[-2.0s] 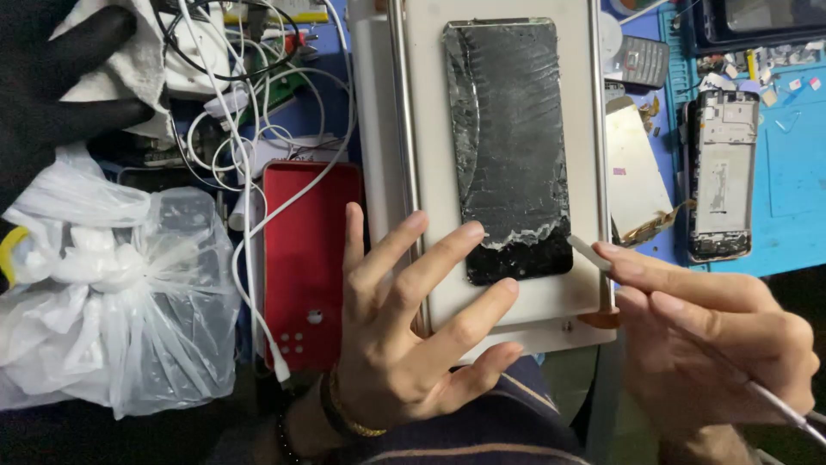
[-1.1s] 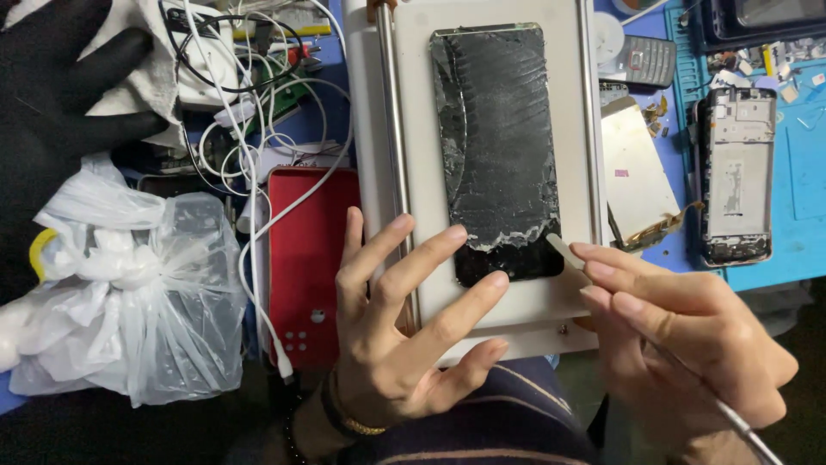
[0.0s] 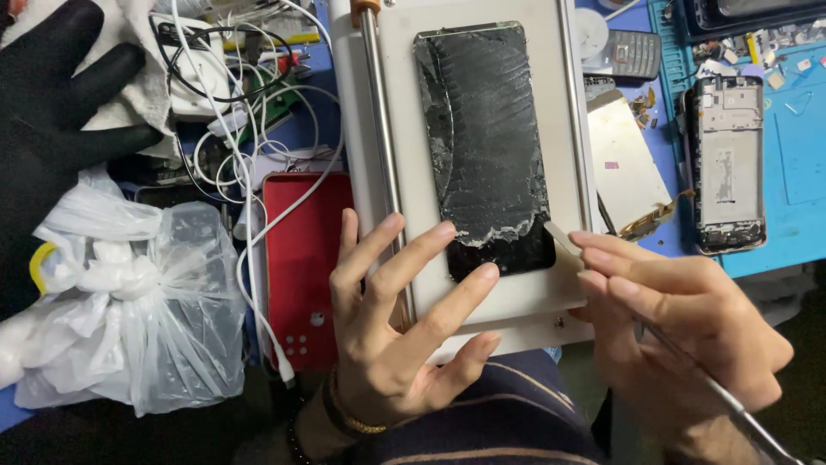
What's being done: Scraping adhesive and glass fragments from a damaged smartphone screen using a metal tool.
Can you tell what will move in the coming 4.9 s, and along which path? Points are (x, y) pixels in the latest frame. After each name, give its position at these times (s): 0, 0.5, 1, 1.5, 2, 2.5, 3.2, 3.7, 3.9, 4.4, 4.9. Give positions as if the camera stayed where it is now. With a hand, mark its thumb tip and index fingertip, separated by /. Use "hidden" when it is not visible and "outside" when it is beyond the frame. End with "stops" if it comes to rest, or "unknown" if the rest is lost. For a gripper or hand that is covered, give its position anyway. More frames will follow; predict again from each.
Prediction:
metal scraping spatula: (680, 355) (672, 349) (673, 349) (676, 347) (673, 341) (673, 344) (678, 337) (681, 327) (670, 319) (666, 312) (665, 311)
right hand: (585, 256)/(616, 268) (578, 254)/(618, 273) (577, 248)/(609, 267) (585, 252)/(626, 271) (588, 246)/(630, 272) (582, 249)/(620, 267) (579, 248)/(617, 265) (586, 240)/(623, 257) (570, 238)/(601, 253) stops

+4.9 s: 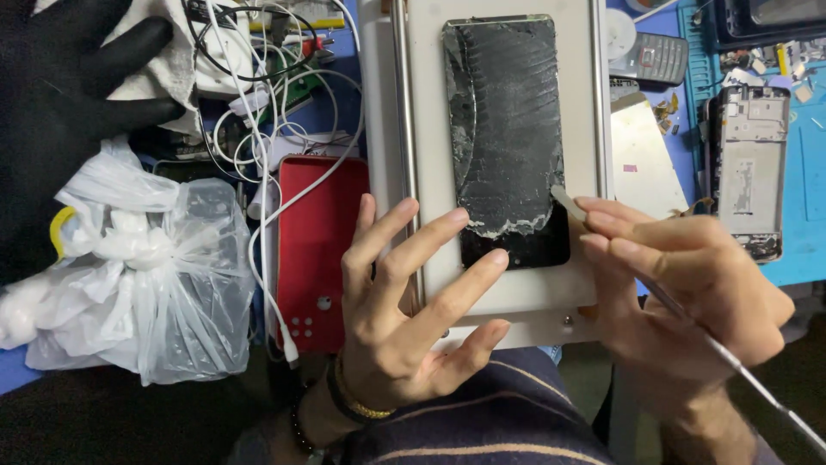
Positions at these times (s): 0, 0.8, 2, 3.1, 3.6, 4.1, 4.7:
left hand: (505, 320)/(498, 261) (507, 320)/(500, 261) (505, 320)/(497, 260) (506, 316)/(500, 257) (506, 319)/(500, 260) (506, 319)/(500, 262) (512, 304)/(511, 247)
right hand: (594, 243)/(629, 261) (586, 251)/(630, 254) (604, 240)/(639, 261) (600, 250)/(646, 269) (595, 243)/(633, 263) (605, 247)/(645, 264) (615, 236)/(644, 252)

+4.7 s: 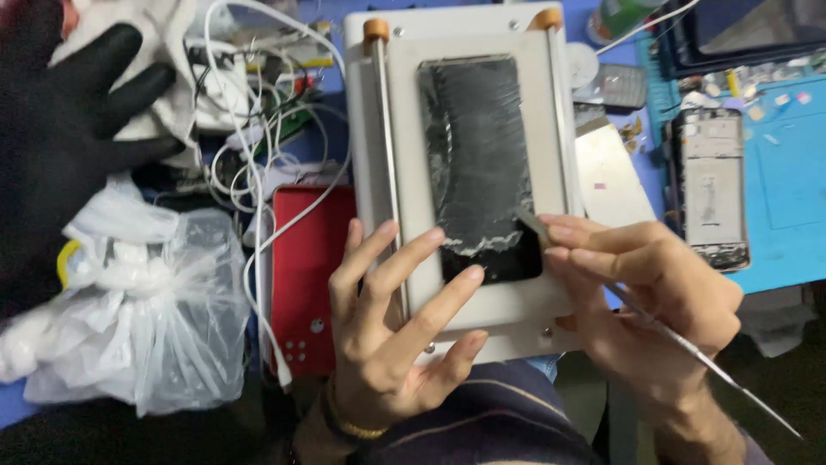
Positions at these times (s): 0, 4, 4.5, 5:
left hand: (483, 328)/(475, 273) (457, 325)/(434, 273) (464, 333)/(440, 273) (470, 333)/(443, 272)

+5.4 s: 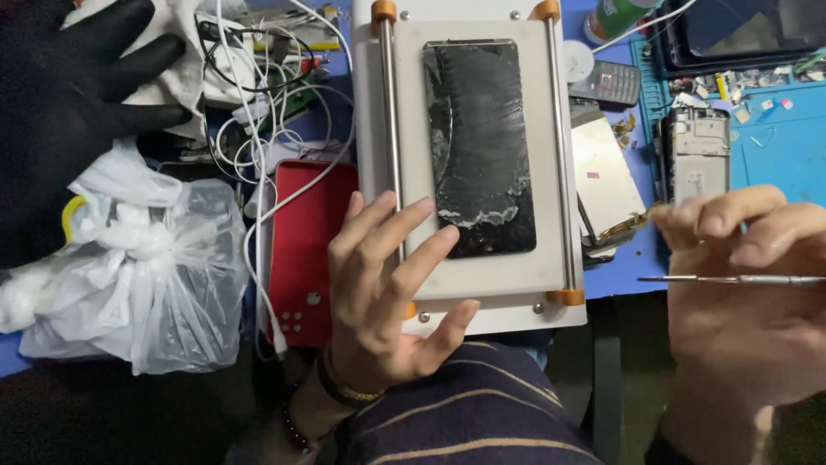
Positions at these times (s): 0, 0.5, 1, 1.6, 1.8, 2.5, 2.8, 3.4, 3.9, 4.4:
metal scraping spatula: (761, 279) (671, 260) (653, 254) (649, 257) (643, 261) (643, 261) (643, 262) (643, 265) (644, 268) (632, 262)
left hand: (476, 299)/(449, 232) (467, 299)/(452, 243) (470, 292)/(453, 239) (471, 293)/(455, 237) (470, 288)/(455, 239) (469, 287)/(453, 238) (469, 288)/(453, 237) (470, 286)/(446, 249) (468, 287)/(444, 251) (467, 285)/(439, 253)
right hand: outside/(763, 268) (591, 226)/(602, 226) (577, 219)/(605, 214) (569, 212)/(598, 207) (558, 222)/(590, 221) (565, 221)/(588, 223) (565, 222)/(598, 233) (568, 228)/(599, 231) (565, 217)/(567, 227) (555, 221)/(592, 220)

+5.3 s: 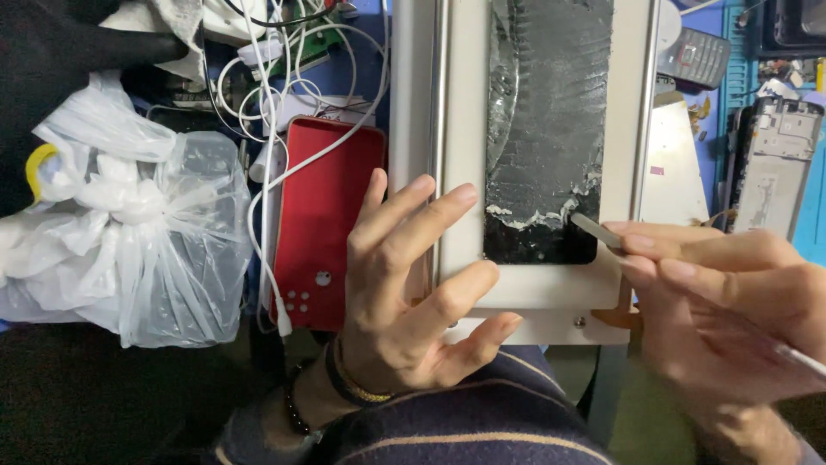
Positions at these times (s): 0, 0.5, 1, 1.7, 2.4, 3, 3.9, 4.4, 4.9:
metal scraping spatula: (745, 323) (730, 321) (727, 319) (717, 337) (712, 331) (726, 340) (705, 329) (714, 322) (750, 287)
right hand: (641, 248)/(689, 262) (627, 237)/(636, 261) (627, 241)/(661, 255) (635, 266)/(652, 285) (619, 254)/(633, 276) (635, 262)/(667, 269) (612, 248)/(644, 257) (623, 231)/(650, 251) (737, 275)/(722, 277)

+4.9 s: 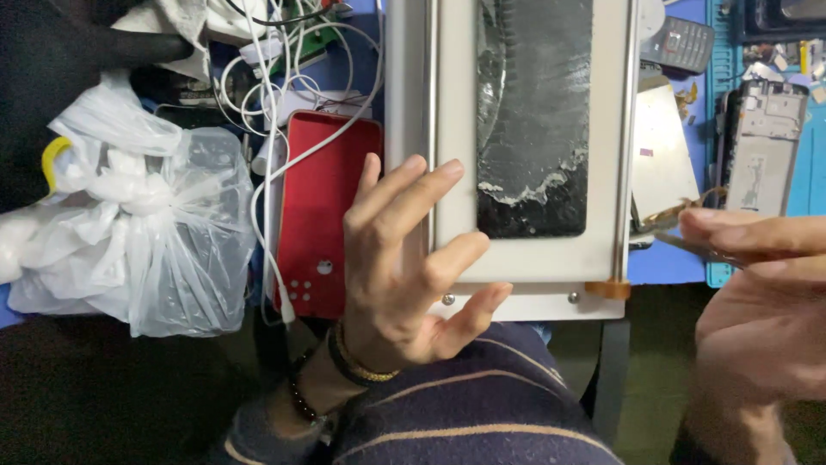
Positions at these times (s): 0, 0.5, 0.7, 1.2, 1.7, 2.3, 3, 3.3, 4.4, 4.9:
cracked black phone screen: (533, 110) (533, 110) (533, 110) (533, 110) (533, 110) (533, 110) (533, 110) (533, 110) hidden outside
metal scraping spatula: (736, 261) (615, 342) (593, 331) (589, 329) (695, 345) (665, 305) (709, 170) outside hidden outside
left hand: (504, 283)/(477, 240) (479, 295)/(444, 222) (463, 296)/(422, 236) (504, 286)/(499, 272) (466, 262)/(472, 254) (490, 284)/(507, 255) (470, 248)/(501, 175) (474, 219)/(500, 200) (570, 441)/(575, 438) (650, 445)/(658, 434)
right hand: (722, 247)/(709, 255) (559, 300)/(605, 319) (554, 293)/(605, 326) (569, 281)/(603, 320) (610, 274)/(682, 260) (628, 255)/(625, 230) (648, 131)/(662, 97) outside unknown

